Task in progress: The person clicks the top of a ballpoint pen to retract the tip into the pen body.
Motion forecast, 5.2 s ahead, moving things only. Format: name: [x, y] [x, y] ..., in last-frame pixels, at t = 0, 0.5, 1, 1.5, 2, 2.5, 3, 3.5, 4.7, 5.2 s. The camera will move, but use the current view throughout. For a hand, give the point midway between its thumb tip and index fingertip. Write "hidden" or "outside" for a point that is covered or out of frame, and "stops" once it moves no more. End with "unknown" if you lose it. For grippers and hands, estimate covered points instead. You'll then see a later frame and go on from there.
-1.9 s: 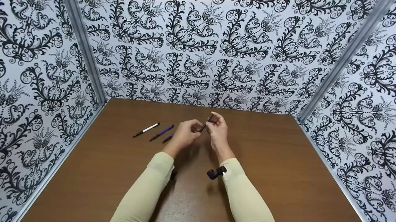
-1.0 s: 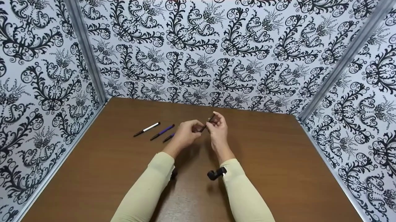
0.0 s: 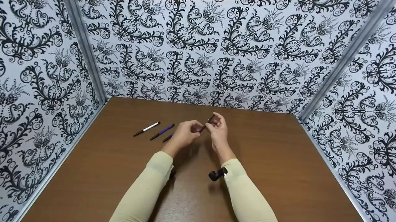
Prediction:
black ballpoint pen: [205, 125] [203, 126] [200, 128] [196, 130] [193, 131] [191, 132] [191, 132] [189, 134] stops
left hand: [202, 133] [201, 133] [197, 133] [194, 134] [190, 136] [188, 137] [188, 136] [187, 138] stops
right hand: [211, 121] [211, 121] [212, 122] [213, 125] [216, 127] [221, 130] [223, 131] stops

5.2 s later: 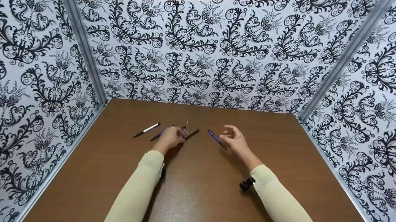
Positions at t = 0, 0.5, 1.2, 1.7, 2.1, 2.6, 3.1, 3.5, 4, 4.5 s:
blue ballpoint pen: [217, 139] [217, 139] [217, 139] [217, 139] [217, 139] [217, 139] [216, 139] [216, 139] [216, 138] [213, 132]
left hand: [186, 140] [189, 136] [193, 133] [192, 135] [191, 135] [191, 135] [191, 136] [191, 136] [191, 136] [194, 132]
right hand: [223, 133] [224, 134] [226, 136] [224, 136] [219, 139] [219, 142] [218, 143] [220, 143] [219, 142] [217, 137]

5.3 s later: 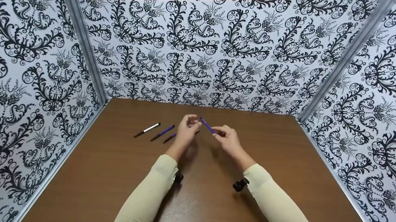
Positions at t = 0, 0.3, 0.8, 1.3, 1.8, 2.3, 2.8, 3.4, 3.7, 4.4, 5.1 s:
blue ballpoint pen: [209, 128] [207, 128] [204, 127] [203, 127] [202, 126] [202, 125] [203, 126] [206, 126] [208, 128] [213, 128] [217, 131]
left hand: [200, 122] [202, 120] [201, 121] [201, 120] [201, 119] [200, 118] [200, 118] [201, 119] [201, 120] [196, 125] [189, 129]
right hand: [213, 134] [211, 133] [207, 133] [206, 132] [205, 131] [205, 131] [206, 132] [209, 133] [210, 133] [217, 135] [221, 137]

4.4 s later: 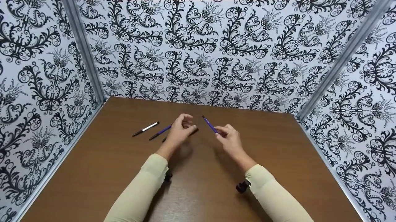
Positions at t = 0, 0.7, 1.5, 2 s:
blue ballpoint pen: [212, 127] [216, 129] [216, 133] [216, 136]
left hand: [195, 124] [188, 127] [185, 129] [185, 130]

